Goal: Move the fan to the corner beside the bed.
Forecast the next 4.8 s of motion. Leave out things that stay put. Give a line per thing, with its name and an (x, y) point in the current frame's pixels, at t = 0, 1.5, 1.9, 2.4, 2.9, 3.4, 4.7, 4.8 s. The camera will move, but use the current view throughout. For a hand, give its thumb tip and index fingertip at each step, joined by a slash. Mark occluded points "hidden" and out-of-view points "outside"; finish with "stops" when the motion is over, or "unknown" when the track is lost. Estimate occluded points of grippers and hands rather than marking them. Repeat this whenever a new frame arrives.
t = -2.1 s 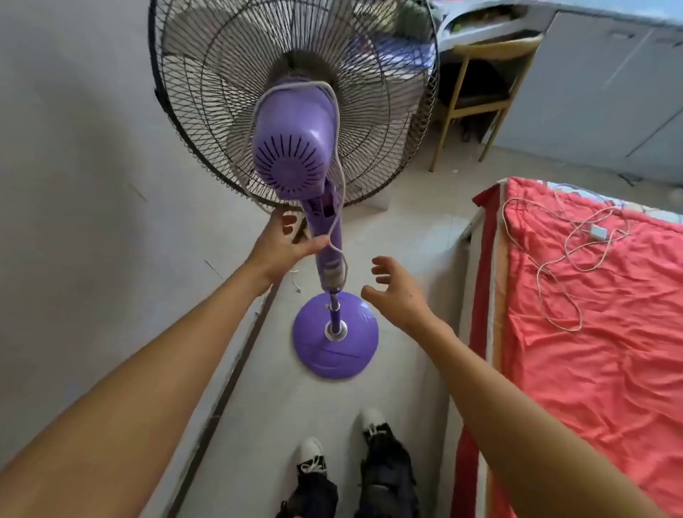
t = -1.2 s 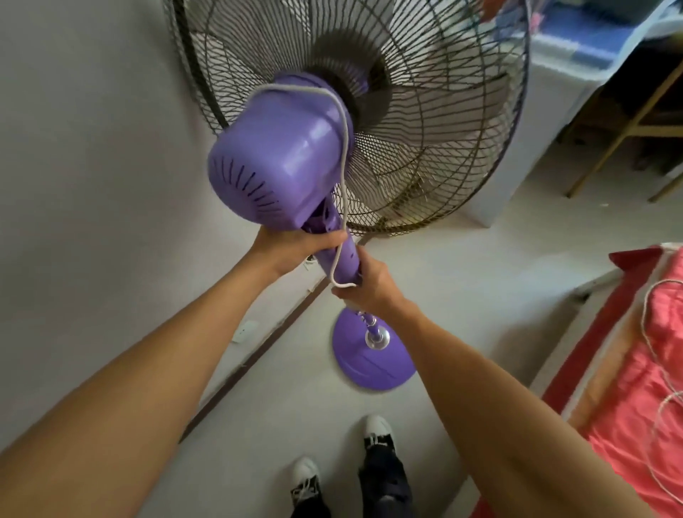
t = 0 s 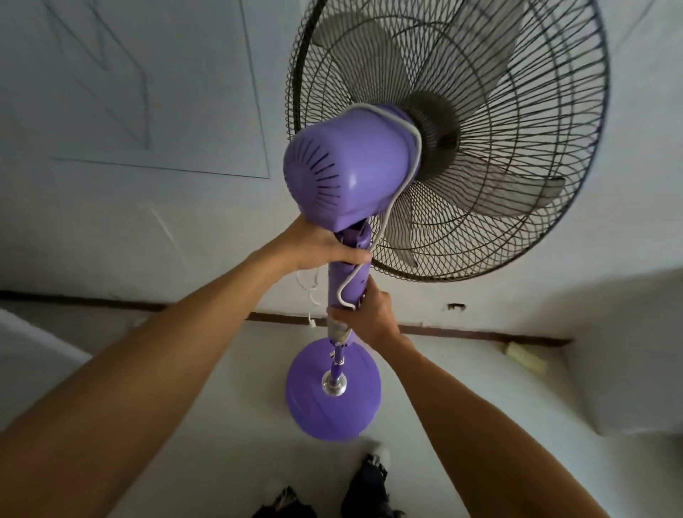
purple pedestal fan: (352, 230) outside outside hidden hidden hidden hidden hidden
white fan power cord: (386, 214) outside outside hidden hidden hidden hidden hidden
left hand: (371, 258)/(364, 222) outside unknown
right hand: (332, 312)/(353, 289) outside outside unknown

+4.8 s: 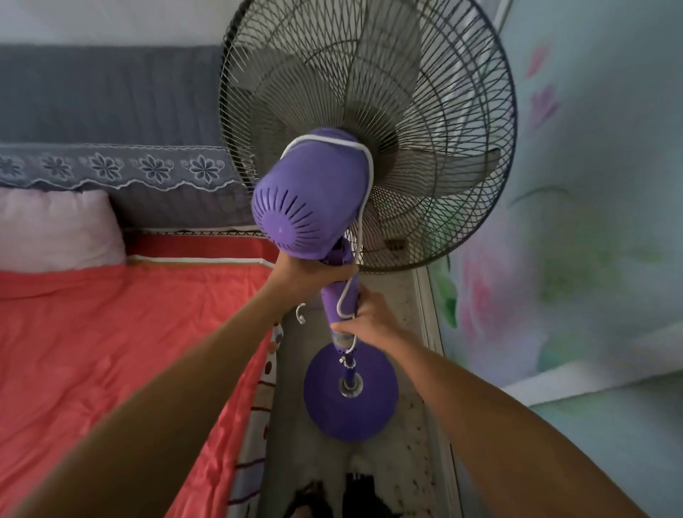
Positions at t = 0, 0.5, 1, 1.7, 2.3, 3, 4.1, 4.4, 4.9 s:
purple pedestal fan: (337, 251) (338, 229) (345, 229) (339, 209) (317, 223) (313, 224) (309, 227) (320, 229) (314, 229)
white fan power cord: (361, 230) (358, 209) (364, 209) (365, 179) (339, 178) (258, 240) (268, 273) (279, 267) (266, 266)
left hand: (350, 270)/(343, 246) (350, 237)/(341, 220) (350, 234)/(348, 226) (332, 159)/(327, 141) (290, 170)/(291, 153) (279, 218)/(306, 153) (308, 224)/(283, 163) (316, 225)/(293, 160) (294, 229)/(283, 161)
right hand: (331, 330)/(343, 305) (335, 290)/(342, 271) (340, 279)/(347, 261) (313, 219)/(352, 210) (306, 246)/(323, 223) (296, 240)/(324, 219) (312, 239)/(318, 213) (314, 238)/(320, 219) (309, 234)/(324, 218)

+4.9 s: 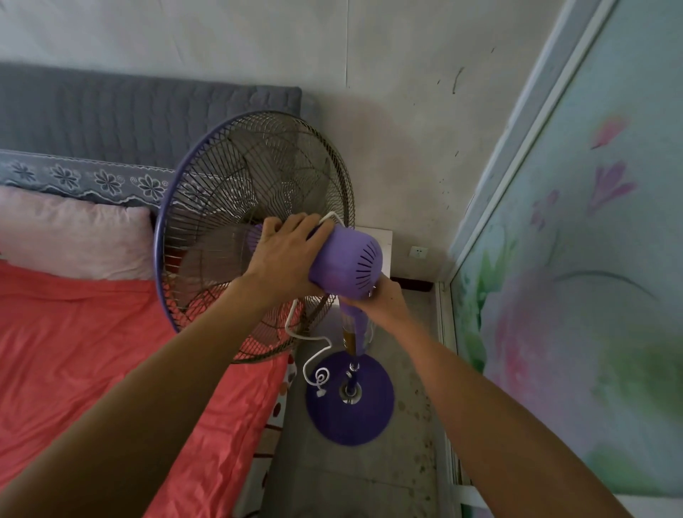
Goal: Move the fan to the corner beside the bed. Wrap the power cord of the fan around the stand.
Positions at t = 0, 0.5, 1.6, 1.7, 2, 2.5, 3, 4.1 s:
white fan power cord: (291, 329) (287, 332) (298, 338) (299, 340) (295, 340) (295, 332) (327, 361) (383, 380)
left hand: (326, 296)/(324, 224) (287, 235)/(296, 192) (272, 231)/(256, 160) (274, 232)/(256, 161) (270, 230)/(259, 163) (315, 237)/(314, 226) (368, 263)/(381, 246) (357, 359)/(364, 368)
right hand: (341, 296)/(358, 278) (355, 274)/(364, 232) (345, 267)/(357, 229) (348, 266)/(356, 229) (344, 266)/(356, 232) (393, 252)/(404, 237) (422, 344)/(423, 323) (408, 413)/(408, 408)

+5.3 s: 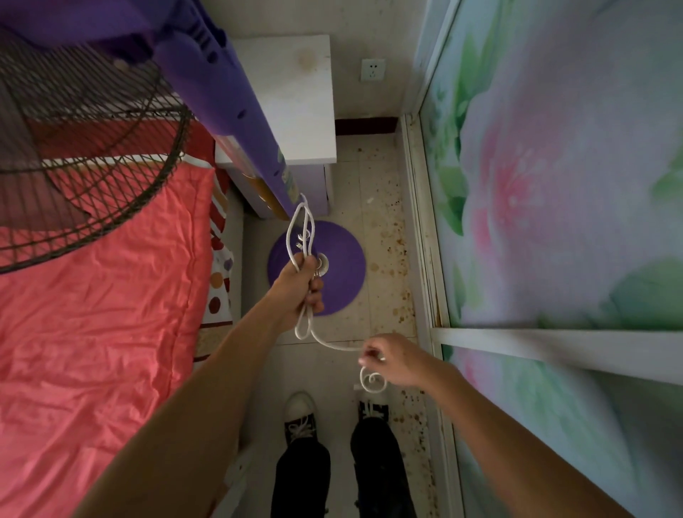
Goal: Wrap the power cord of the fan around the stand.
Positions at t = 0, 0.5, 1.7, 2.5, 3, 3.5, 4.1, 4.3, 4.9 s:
white fan power cord: (305, 288) (312, 276) (301, 271) (306, 270) (326, 258) (341, 256) (338, 257) (344, 244) (321, 266)
left hand: (314, 260)/(319, 269) (342, 306)/(330, 303) (315, 286)/(329, 297) (305, 250)/(329, 273) (328, 233)/(331, 247) (333, 212)/(336, 223) (326, 214)/(327, 227) (333, 211)/(332, 220) (324, 232)/(323, 251)
right hand: (360, 362)/(363, 363) (357, 284)/(365, 283) (369, 228)/(355, 243) (337, 286)/(341, 272) (335, 309)/(336, 292) (341, 310)/(355, 283) (393, 242)/(392, 253) (379, 253)/(378, 259) (332, 225)/(347, 230)

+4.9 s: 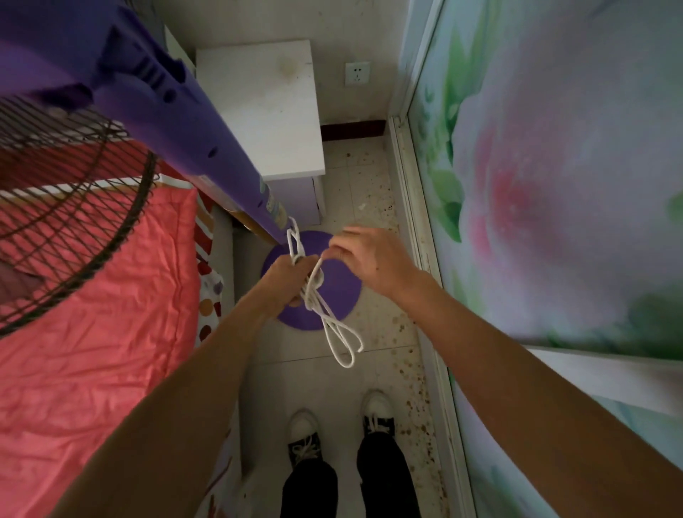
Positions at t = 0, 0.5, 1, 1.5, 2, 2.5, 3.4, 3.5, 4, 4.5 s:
white fan power cord: (315, 297) (336, 277) (330, 267) (322, 294) (314, 292) (335, 278) (318, 290) (323, 294) (310, 288) (301, 265)
left hand: (316, 259)/(316, 280) (309, 246)/(317, 257) (317, 240)/(323, 254) (316, 264)/(318, 280) (307, 262)/(304, 277) (313, 245)/(321, 260) (311, 254)/(318, 269) (312, 254)/(319, 270) (308, 283)/(314, 278) (288, 276)/(297, 258)
right hand: (323, 255)/(340, 257) (330, 308)/(332, 305) (329, 277)/(336, 271) (332, 260)/(338, 268) (326, 315)/(321, 312) (327, 294)/(321, 314) (322, 286)/(323, 314) (330, 282)/(327, 320) (318, 304)/(315, 292) (305, 278)/(291, 266)

